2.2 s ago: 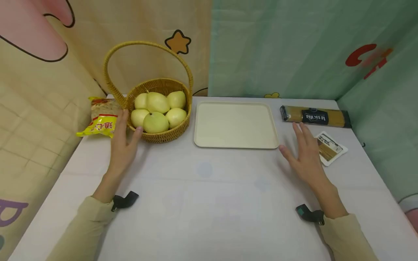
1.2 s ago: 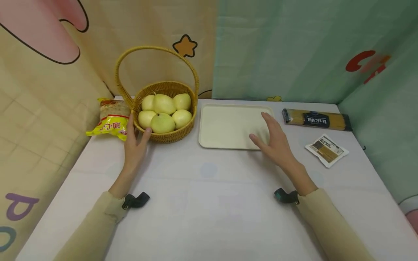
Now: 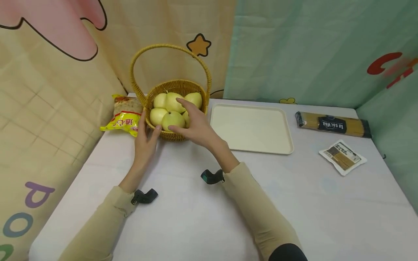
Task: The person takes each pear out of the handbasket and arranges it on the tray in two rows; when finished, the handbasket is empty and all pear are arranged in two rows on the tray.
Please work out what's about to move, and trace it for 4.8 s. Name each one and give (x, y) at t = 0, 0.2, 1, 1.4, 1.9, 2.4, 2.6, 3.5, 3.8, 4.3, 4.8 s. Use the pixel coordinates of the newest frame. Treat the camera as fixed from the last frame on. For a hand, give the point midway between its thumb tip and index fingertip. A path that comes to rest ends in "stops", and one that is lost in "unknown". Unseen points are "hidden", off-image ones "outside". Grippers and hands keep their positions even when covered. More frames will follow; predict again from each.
pale yellow-green pear: (173, 122) (173, 122) (173, 122) (171, 122) (172, 122) (175, 118) (179, 116) (221, 106) (223, 117) (222, 112) (220, 111)
right hand: (170, 112) (169, 115) (169, 119) (167, 120) (166, 122) (170, 114) (174, 112) (221, 100) (223, 110) stops

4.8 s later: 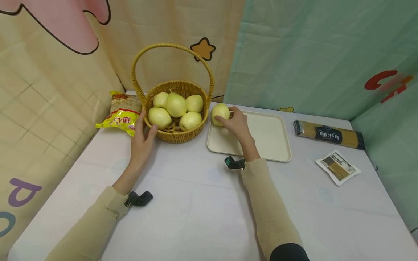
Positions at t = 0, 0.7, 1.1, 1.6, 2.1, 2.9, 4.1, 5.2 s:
pale yellow-green pear: (176, 105) (176, 105) (176, 105) (176, 105) (176, 105) (175, 104) (178, 101) (222, 108)
right hand: (221, 112) (222, 110) (228, 95) (205, 93) (189, 104) (173, 102) (175, 101) (219, 108)

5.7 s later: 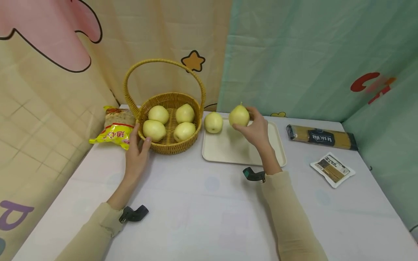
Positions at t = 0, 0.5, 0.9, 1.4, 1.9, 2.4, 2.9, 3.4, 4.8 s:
pale yellow-green pear: (239, 117) (240, 125) stops
right hand: (238, 116) (240, 122) (241, 120) (242, 117) (232, 110) (207, 116) (182, 115) (159, 106) (150, 129)

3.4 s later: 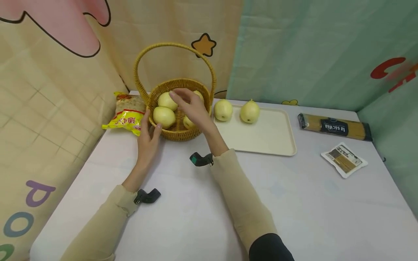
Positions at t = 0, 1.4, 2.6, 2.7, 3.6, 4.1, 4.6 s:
pale yellow-green pear: (164, 117) (164, 119) (167, 106) (167, 106) (214, 103) (246, 104) (275, 106)
right hand: (170, 92) (161, 115) (163, 105) (164, 105) (211, 101) (244, 101) (275, 101)

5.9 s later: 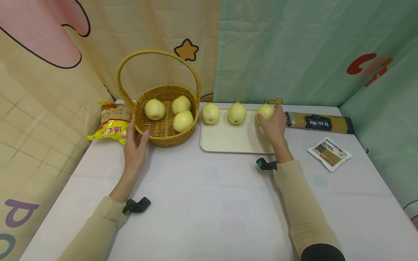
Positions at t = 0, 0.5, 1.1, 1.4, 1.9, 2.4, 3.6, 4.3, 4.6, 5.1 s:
pale yellow-green pear: (155, 109) (155, 109) (155, 109) (155, 109) (155, 109) (155, 109) (155, 109) (147, 111) (146, 117) (147, 116)
right hand: (268, 109) (266, 100) (242, 100) (229, 99) (212, 97) (192, 99) (156, 96) (145, 107) (143, 114) (143, 114)

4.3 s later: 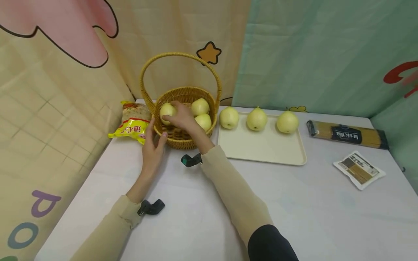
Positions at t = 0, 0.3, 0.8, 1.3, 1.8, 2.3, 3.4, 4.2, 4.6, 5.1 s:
pale yellow-green pear: (168, 113) (166, 119) (167, 119) (171, 113) (177, 114) (202, 124) (228, 143) stops
right hand: (165, 109) (162, 115) (162, 115) (167, 108) (174, 109) (198, 118) (227, 139) (232, 133) (231, 127) (216, 123)

